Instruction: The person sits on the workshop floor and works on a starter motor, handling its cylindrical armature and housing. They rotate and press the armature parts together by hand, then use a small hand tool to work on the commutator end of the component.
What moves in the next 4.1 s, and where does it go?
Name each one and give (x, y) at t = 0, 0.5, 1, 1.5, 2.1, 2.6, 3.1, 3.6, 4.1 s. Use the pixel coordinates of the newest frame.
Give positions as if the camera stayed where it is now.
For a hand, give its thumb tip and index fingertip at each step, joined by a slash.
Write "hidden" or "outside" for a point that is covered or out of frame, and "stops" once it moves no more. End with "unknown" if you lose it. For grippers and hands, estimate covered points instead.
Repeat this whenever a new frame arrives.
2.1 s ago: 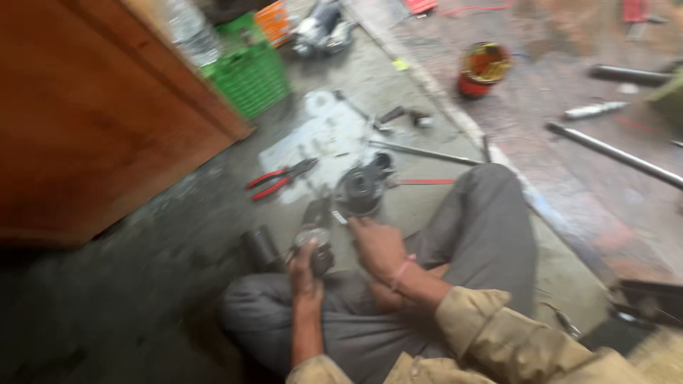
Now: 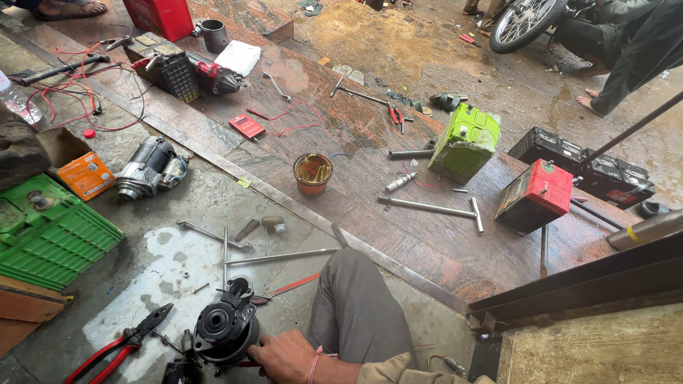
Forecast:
round silver end cap: hidden hidden hidden outside outside outside outside (278, 372) (264, 312)
red-handled screwdriver: (248, 364) (244, 373) (248, 375) (337, 372) (425, 370) stops
right hand: (258, 374)/(255, 356) (259, 382)/(256, 365) (268, 381)/(264, 365) (343, 285)/(342, 274) (398, 298)/(398, 288) outside outside outside/(276, 335) (260, 329)/(262, 292)

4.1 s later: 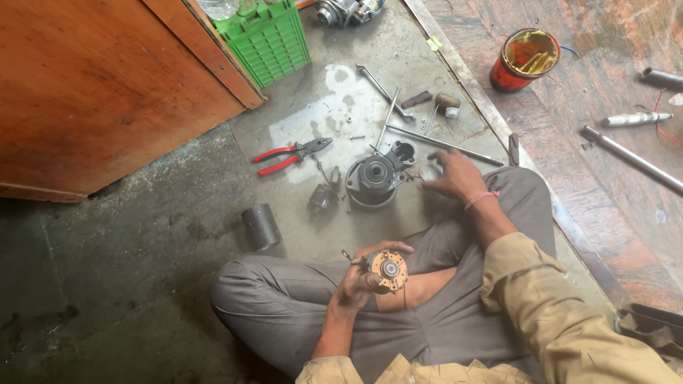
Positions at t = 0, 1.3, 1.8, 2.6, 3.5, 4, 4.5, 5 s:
round brush holder plate with wire lead: (388, 271) (396, 273) (392, 272) (396, 280) (400, 285) (385, 266) (446, 206) (479, 141)
short silver socket: (451, 112) (478, 145) (402, 267) (407, 277) (408, 282) (389, 264) (448, 204) (481, 139)
left hand: (375, 282)/(408, 251) (399, 304)/(412, 253) (397, 299)/(400, 255) (404, 304)/(401, 265) (410, 308)/(410, 270) (393, 283)/(396, 253) (404, 307)/(409, 257) (401, 282)/(396, 244)
right hand: (416, 184)/(430, 153) (454, 141)/(464, 133) (411, 285)/(403, 271) (417, 288)/(402, 268) (417, 299)/(405, 282) (408, 296)/(396, 270) (457, 205)/(450, 208) (481, 130)/(480, 130)

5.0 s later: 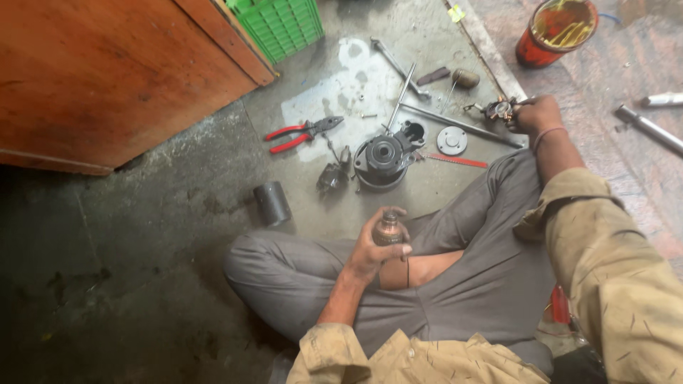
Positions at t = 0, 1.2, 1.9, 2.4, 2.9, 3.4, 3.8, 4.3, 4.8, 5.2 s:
cylindrical metal armature: (388, 231) (378, 229) (388, 224) (380, 228) (369, 233) (365, 233) (365, 237) (360, 236) (370, 240) (374, 246)
round brush holder plate with wire lead: (499, 111) (481, 115) hidden hidden (479, 117) stops
short silver socket: (503, 110) (485, 115) hidden hidden (481, 117) stops
dark folded sandpaper strip: (432, 76) (432, 76) (424, 79) (438, 92) (406, 221) (387, 230) (388, 236) hidden hidden hidden
left hand: (408, 250)/(404, 214) (392, 236)/(371, 213) (403, 236)/(395, 214) (383, 224)/(381, 215) (361, 211)/(361, 228) (357, 209)/(366, 224) (356, 212)/(364, 223) (372, 246)/(351, 215) (362, 218)/(357, 230) (396, 245)/(366, 223)
right hand: (502, 99)/(501, 100) (485, 102)/(499, 90) (425, 69)/(411, 62) (432, 87)/(429, 79) (400, 226)/(394, 214) (382, 243)/(380, 230) (379, 245)/(379, 229) (372, 252)/(366, 233) (381, 214)/(384, 211) (391, 261)/(380, 243)

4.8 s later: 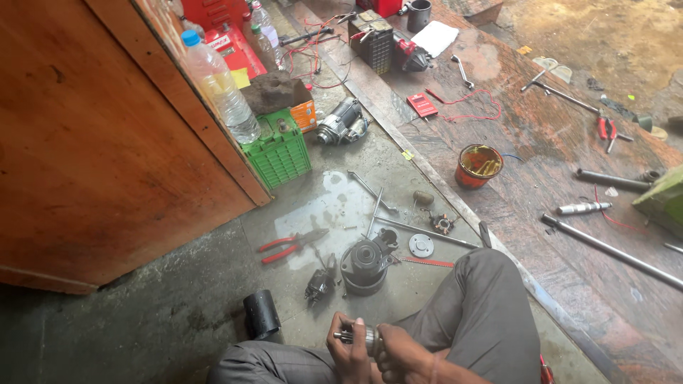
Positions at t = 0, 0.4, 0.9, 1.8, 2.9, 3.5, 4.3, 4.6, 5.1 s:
cylindrical metal armature: (366, 339) (372, 341) (372, 343) (384, 353) (390, 357) (371, 321) (361, 272) (349, 276) (360, 288)
left hand: (357, 316)/(353, 329) (392, 340)/(361, 321) (363, 330)/(359, 331) (386, 324)/(371, 331) (370, 319)/(370, 333) (364, 295)/(358, 307) (349, 237)/(345, 254) (341, 242)/(334, 259) (348, 260)/(342, 274)
right hand: (374, 310)/(375, 309) (390, 353)/(378, 333) (388, 327)/(384, 330) (402, 342)/(400, 356) (409, 362)/(406, 343) (391, 311)/(392, 321) (387, 261)/(381, 274) (366, 281)/(373, 269) (389, 280)/(383, 294)

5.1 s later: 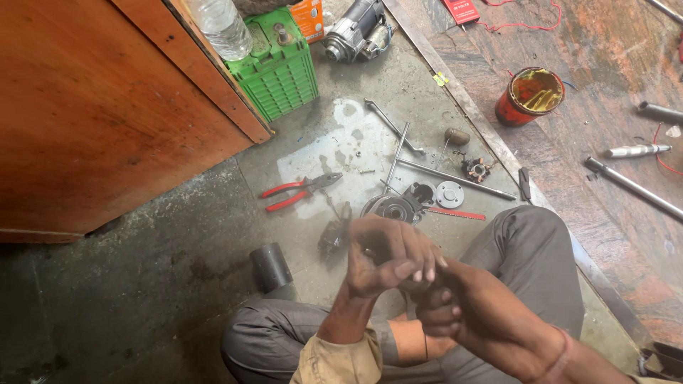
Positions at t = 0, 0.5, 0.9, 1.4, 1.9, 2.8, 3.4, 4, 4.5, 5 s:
cylindrical metal armature: (411, 273) (412, 263) (402, 260) (410, 268) (389, 251) (389, 254) (383, 259) (398, 272) (396, 261) (405, 265)
left hand: (407, 250)/(396, 265) (396, 220)/(391, 243) (388, 220)/(385, 239) (401, 230)/(394, 248) (367, 208)/(372, 226) (365, 215)/(375, 234) (360, 218)/(369, 232) (387, 239)/(385, 247) (379, 219)/(377, 237) (395, 227)/(385, 243)
right hand: (438, 255)/(431, 271) (443, 258)/(438, 246) (430, 261)/(434, 254) (433, 262)/(426, 257) (411, 257)/(417, 241) (416, 258)/(416, 242) (408, 275)/(408, 265) (419, 267)/(408, 270) (419, 260)/(418, 247) (433, 258)/(425, 262)

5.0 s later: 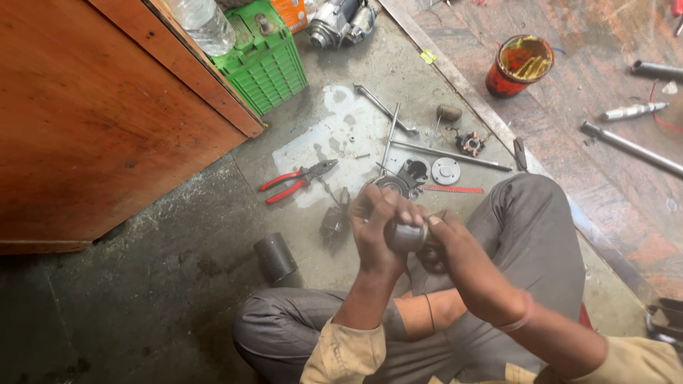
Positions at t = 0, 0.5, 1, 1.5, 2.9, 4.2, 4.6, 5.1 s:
right hand: (433, 227)/(425, 232) (432, 221)/(427, 233) (439, 230)/(432, 229) (432, 236)/(436, 229) (418, 244)/(422, 236) (419, 239)/(416, 238) (416, 246)/(423, 233) (434, 242)/(434, 238)

